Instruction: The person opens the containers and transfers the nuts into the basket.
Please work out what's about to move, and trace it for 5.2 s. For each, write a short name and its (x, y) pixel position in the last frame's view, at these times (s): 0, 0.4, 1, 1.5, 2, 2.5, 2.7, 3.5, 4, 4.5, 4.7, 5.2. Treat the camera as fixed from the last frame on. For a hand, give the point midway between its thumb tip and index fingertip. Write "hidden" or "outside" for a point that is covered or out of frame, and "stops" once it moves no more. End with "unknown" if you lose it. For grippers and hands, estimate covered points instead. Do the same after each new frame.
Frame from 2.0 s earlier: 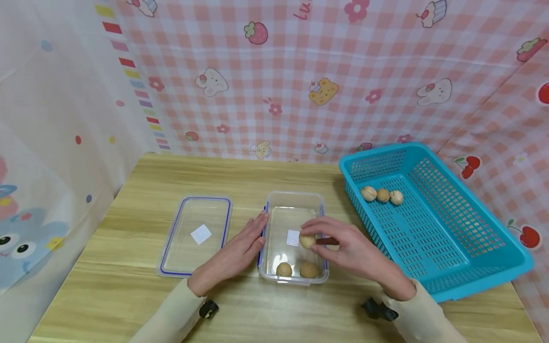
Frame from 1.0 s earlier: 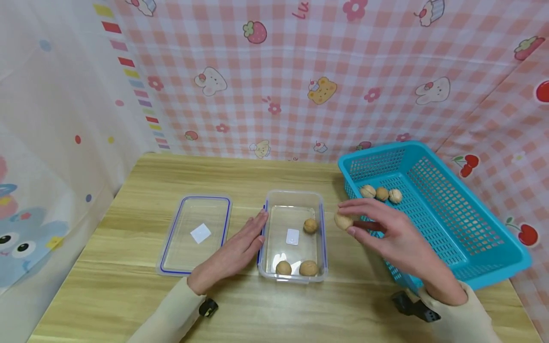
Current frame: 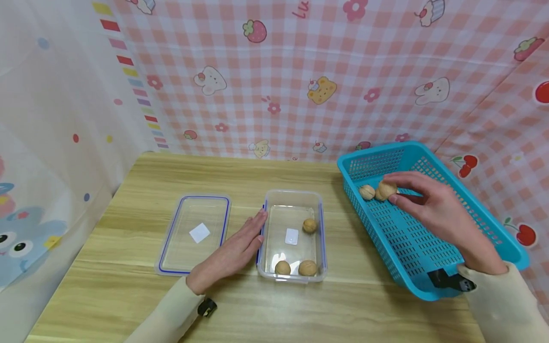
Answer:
walnut: (387, 190) (387, 188) (386, 188) (381, 193) (377, 196) (374, 200) (374, 202) (375, 208) stops
right hand: (381, 190) (380, 187) (378, 186) (372, 189) (368, 193) (366, 197) (366, 200) (366, 206) (370, 204) (381, 194) (385, 192) (380, 198)

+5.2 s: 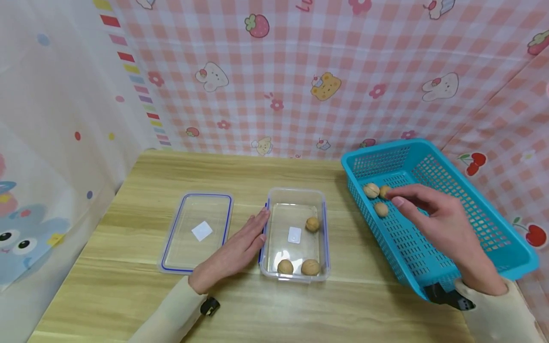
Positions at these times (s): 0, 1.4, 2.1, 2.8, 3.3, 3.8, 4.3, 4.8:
walnut: (285, 267) (285, 267) (285, 267) (285, 267) (284, 267) (283, 263) (286, 253) (291, 243)
right hand: (385, 197) (296, 239) (275, 249) (274, 258) (278, 264) (277, 259) (280, 246) (286, 237)

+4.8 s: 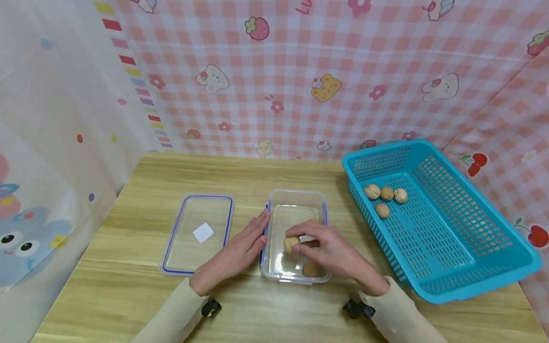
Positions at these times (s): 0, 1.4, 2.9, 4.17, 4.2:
walnut: (292, 244) (332, 228) (414, 192) (406, 191) (405, 191)
right hand: (287, 239) (328, 225) (406, 188) (397, 186) (396, 186)

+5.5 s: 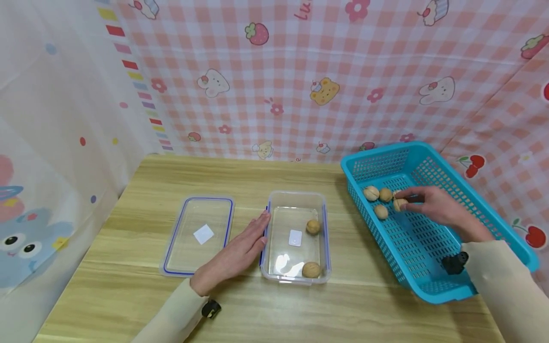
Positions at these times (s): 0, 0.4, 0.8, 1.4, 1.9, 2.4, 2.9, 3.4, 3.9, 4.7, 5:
right hand: (390, 200) (387, 202) (384, 206) (383, 210) (389, 211) (402, 201) (409, 191) (400, 195) (367, 207) (328, 217) (314, 220)

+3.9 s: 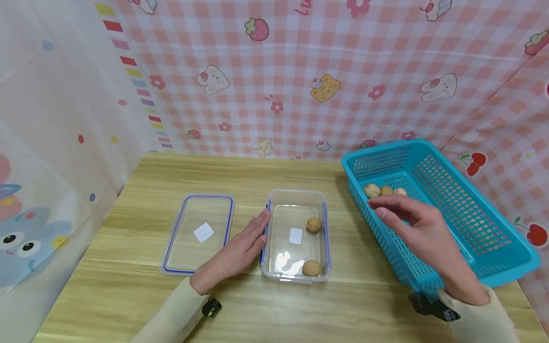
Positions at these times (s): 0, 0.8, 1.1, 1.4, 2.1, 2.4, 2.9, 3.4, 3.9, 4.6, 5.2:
walnut: (313, 225) (313, 225) (313, 225) (313, 225) (313, 225) (312, 224) (306, 228) (300, 231) (294, 236) (293, 240) (296, 228)
right hand: (368, 205) (329, 215) (314, 218) (308, 213) (301, 212) (302, 218) (304, 219) (290, 225) (285, 228) (287, 237) (290, 225)

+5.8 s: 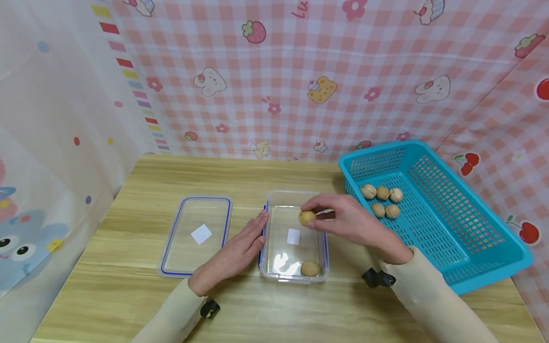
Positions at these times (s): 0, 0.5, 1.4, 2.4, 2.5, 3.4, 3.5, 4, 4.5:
walnut: (307, 218) (324, 210) (367, 195) (401, 185) (403, 185) (408, 187) (408, 189) (409, 195) (407, 201)
right hand: (302, 216) (318, 209) (361, 193) (394, 182) (395, 182) (397, 184) (397, 184) (398, 189) (395, 197)

